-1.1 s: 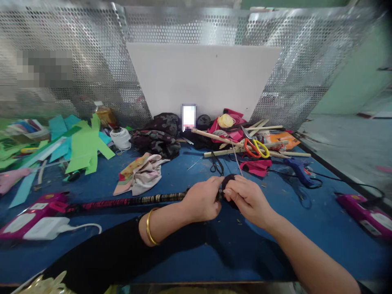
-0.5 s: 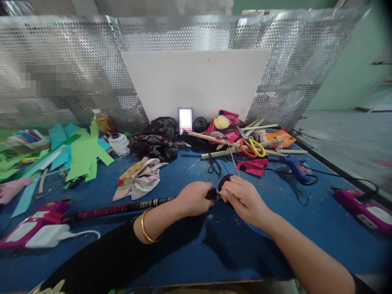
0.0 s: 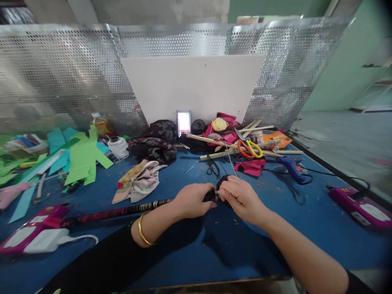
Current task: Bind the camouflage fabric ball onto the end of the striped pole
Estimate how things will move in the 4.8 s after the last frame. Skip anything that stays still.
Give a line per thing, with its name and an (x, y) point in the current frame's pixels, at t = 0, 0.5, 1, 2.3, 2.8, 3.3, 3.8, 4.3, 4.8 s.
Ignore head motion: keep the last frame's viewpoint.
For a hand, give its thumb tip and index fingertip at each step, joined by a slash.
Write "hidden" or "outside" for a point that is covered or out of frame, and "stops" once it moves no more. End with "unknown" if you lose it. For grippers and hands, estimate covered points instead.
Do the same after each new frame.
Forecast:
striped pole with camouflage fabric ball: (146, 207) (142, 201) (142, 201) (152, 188) (148, 192) (145, 199) (146, 197) (148, 193) (149, 191)
small dark fabric scrap: (221, 185) (229, 202) (226, 209) hidden hidden (221, 197) (231, 181) (222, 159) (221, 159)
thin binding string: (232, 164) (217, 187) (214, 191) (223, 186) (218, 181) (213, 183) (212, 183) (218, 186) (219, 186)
left hand: (215, 205)/(213, 198) (211, 189)/(213, 185) (212, 191)/(213, 187) (213, 205)/(219, 201) (211, 186)/(214, 176) (212, 186)/(214, 181) (211, 187)/(211, 183) (214, 198)/(214, 191) (214, 199)/(212, 196)
right hand: (220, 191)/(226, 203) (228, 214)/(226, 221) (227, 224)/(229, 236) (221, 170)/(227, 179) (221, 186)/(219, 189) (223, 211)/(222, 222) (228, 195)/(226, 202) (217, 170)/(223, 175) (218, 168)/(224, 176)

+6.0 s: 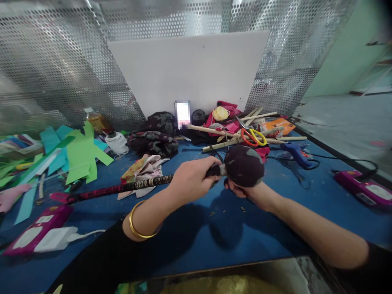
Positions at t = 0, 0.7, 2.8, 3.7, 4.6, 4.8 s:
striped pole with camouflage fabric ball: (153, 181) (152, 193) (152, 183) (152, 188) (146, 180) (144, 180)
small dark fabric scrap: hidden (227, 195) hidden (217, 178) (230, 169) hidden
thin binding string: hidden (221, 173) hidden (215, 164) (212, 158) (217, 164)
left hand: (217, 178)/(220, 168) (219, 177)/(218, 171) (217, 178)/(221, 166) (212, 171)/(213, 164) (205, 160)/(207, 150) (205, 159)/(208, 148)

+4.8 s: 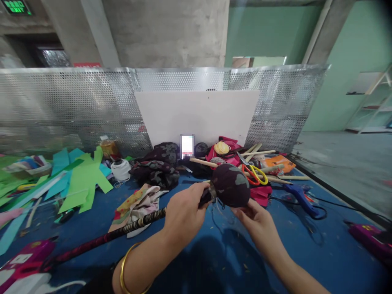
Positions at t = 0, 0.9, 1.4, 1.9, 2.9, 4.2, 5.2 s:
striped pole with camouflage fabric ball: (144, 220) (140, 231) (140, 228) (145, 228) (140, 215) (144, 215) (148, 213)
small dark fabric scrap: hidden hidden (224, 219) (226, 226) (234, 188) (226, 185) hidden
thin binding string: (219, 206) (218, 199) (214, 207) (218, 212) (216, 218) (218, 219) (221, 206)
left hand: (207, 200)/(210, 188) (212, 207)/(216, 199) (211, 207)/(213, 198) (212, 209)/(214, 201) (211, 225)/(211, 226) (213, 240)/(213, 236) (214, 214)/(218, 202)
right hand: (231, 210)/(230, 201) (218, 202)/(218, 196) (232, 236)/(226, 247) (224, 242)/(223, 257) (225, 202)/(222, 207) (218, 197)/(218, 203) (223, 208)/(222, 216)

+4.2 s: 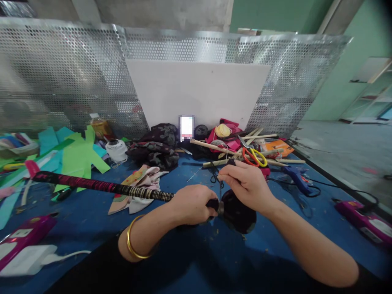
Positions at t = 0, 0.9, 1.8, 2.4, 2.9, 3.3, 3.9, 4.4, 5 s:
striped pole with camouflage fabric ball: (144, 193) (149, 191) (145, 207) (139, 210) (135, 196) (146, 187) (140, 204) (141, 203) (141, 187)
small dark fabric scrap: (230, 163) hidden (227, 205) (229, 200) (275, 187) (255, 194) (227, 203) (231, 203) (234, 165)
thin binding string: (220, 196) (222, 185) (221, 188) (219, 192) (236, 195) (224, 188) (216, 187) (218, 193) (226, 192)
left hand: (214, 215)/(214, 211) (216, 192)/(220, 181) (218, 192)/(216, 188) (214, 194)/(214, 187) (215, 203)/(217, 196) (217, 199)/(224, 189) (212, 189)/(213, 186) (212, 188)/(211, 183) (212, 206)/(215, 203)
right hand: (222, 175)/(220, 181) (224, 186)/(222, 194) (227, 219)/(236, 232) (230, 214)/(231, 225) (255, 191)/(251, 192) (237, 179)/(231, 185) (232, 211)/(231, 223) (230, 214)/(234, 228) (232, 172)/(234, 179)

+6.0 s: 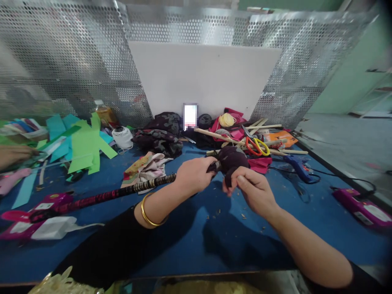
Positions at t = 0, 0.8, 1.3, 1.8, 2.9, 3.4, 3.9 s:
striped pole with camouflage fabric ball: (150, 184) (147, 178) (150, 162) (156, 170) (155, 185) (151, 171) (155, 170)
small dark fabric scrap: (231, 176) (236, 172) (237, 156) hidden (238, 190) (248, 156) hidden
thin binding string: (220, 170) (221, 174) (230, 176) (224, 167) (225, 175) (236, 171) (225, 166)
left hand: (213, 171)/(216, 164) (212, 176)/(214, 171) (212, 184)/(215, 181) (220, 175)/(229, 157) (218, 174)/(221, 166) (217, 183)/(222, 175) (219, 173)/(225, 156)
right hand: (235, 180)/(233, 193) (237, 179)/(238, 191) (237, 153)/(242, 164) (232, 155)/(224, 157) (237, 201)/(237, 213) (253, 155)/(251, 165) (233, 173)/(228, 173)

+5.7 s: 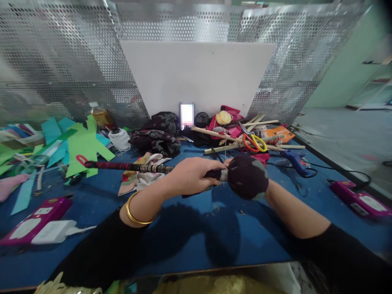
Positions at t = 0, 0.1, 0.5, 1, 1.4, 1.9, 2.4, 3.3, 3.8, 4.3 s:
striped pole with camouflage fabric ball: (156, 168) (153, 171) (149, 187) (153, 188) (148, 186) (156, 177) (156, 180) (155, 189) (151, 187) (152, 179)
small dark fabric scrap: hidden hidden (226, 179) (224, 186) (226, 181) (232, 148) (230, 163) (225, 191) (254, 171) hidden
thin binding string: (225, 167) (222, 167) (218, 171) (219, 172) (217, 174) (230, 178) (229, 172) (225, 177) (230, 183) (228, 176)
left hand: (217, 182)/(225, 170) (215, 175)/(221, 161) (214, 174)/(218, 166) (217, 175)/(218, 166) (213, 177)/(216, 169) (222, 194)/(228, 186) (224, 184)/(228, 172) (221, 181)/(219, 176) (221, 184)/(218, 182) (221, 192)/(220, 188)
right hand: (226, 158)/(227, 169) (224, 167)/(223, 179) (226, 192)/(223, 198) (222, 198)/(230, 211) (227, 192)/(226, 199) (228, 162)/(227, 168) (223, 179)/(219, 183) (223, 204)/(226, 216) (248, 185)/(238, 190) (225, 157)/(227, 164)

